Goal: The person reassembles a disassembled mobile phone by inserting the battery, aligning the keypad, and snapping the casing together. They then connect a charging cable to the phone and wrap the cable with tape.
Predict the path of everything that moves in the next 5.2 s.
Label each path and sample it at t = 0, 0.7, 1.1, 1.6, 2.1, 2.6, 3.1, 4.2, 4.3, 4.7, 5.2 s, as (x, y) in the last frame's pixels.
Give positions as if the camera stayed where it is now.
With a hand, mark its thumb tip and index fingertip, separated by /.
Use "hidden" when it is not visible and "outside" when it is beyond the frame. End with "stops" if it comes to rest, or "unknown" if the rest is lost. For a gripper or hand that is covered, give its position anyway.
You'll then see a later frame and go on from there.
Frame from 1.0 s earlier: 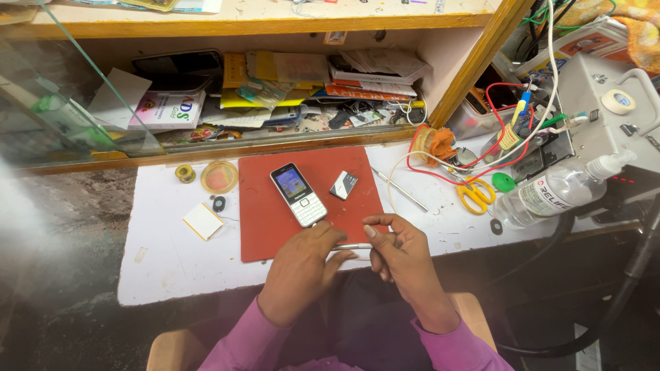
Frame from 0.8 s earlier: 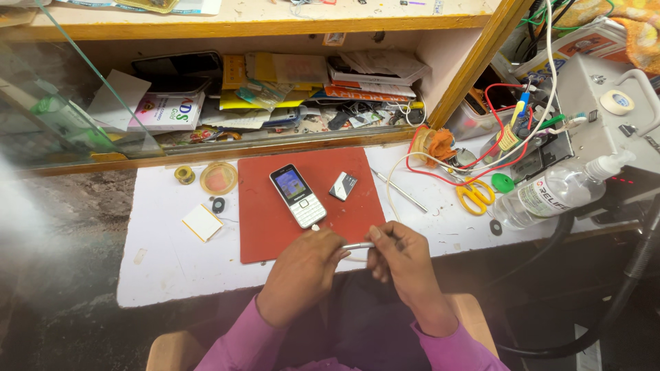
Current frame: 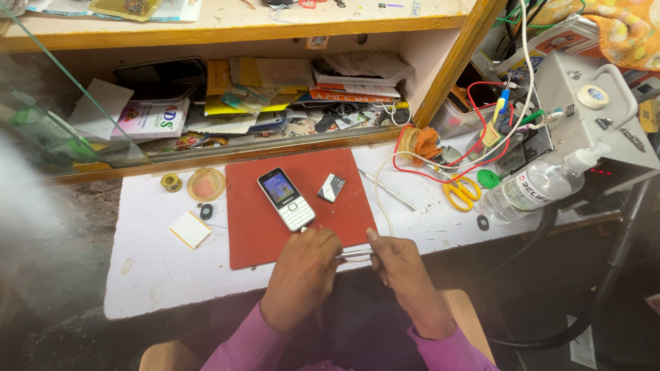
metal tweezers: (356, 253) (463, 156) (541, 109) hidden hidden hidden hidden hidden hidden hidden hidden
thin silver metal rod tool: (388, 191) (388, 191) (388, 191) (388, 191) (459, 190) (598, 90) hidden (544, 103) (544, 103) (544, 103) hidden
yellow-handled scissors: (459, 191) (459, 191) (459, 191) (459, 191) (459, 191) (459, 191) (459, 191) (452, 187) (450, 192) (519, 170) (555, 93)
left hand: (339, 256)/(337, 252) (346, 254)/(330, 221) (329, 256)/(319, 232) (328, 256)/(319, 233) (320, 258)/(311, 238) (311, 262)/(303, 241) (301, 263)/(292, 242) (305, 263)/(295, 243) (305, 262)/(295, 243) (304, 263)/(295, 244) (293, 268)/(283, 250)
right hand: (373, 233)/(375, 267) (512, 174)/(501, 174) (567, 91)/(578, 82) (406, 199)/(410, 185) (462, 203)/(466, 192) (582, 89)/(585, 86) (554, 81)/(573, 66) (448, 208)/(458, 189) (446, 213)/(458, 194) (511, 181)/(531, 162) (566, 91)/(580, 82)

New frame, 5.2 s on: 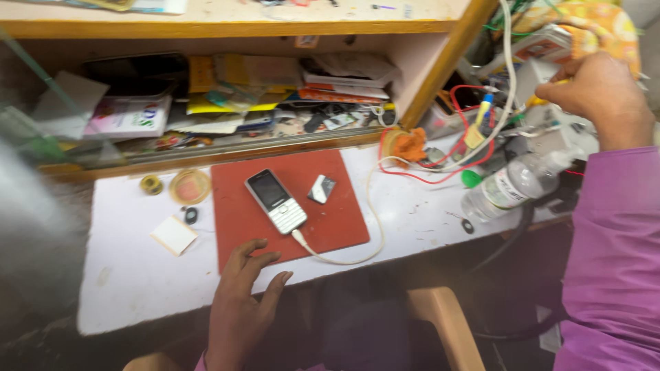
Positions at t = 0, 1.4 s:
left hand: (286, 275)/(275, 256) (153, 257)/(136, 228)
right hand: (547, 97)/(560, 89) (186, 228)/(181, 228)

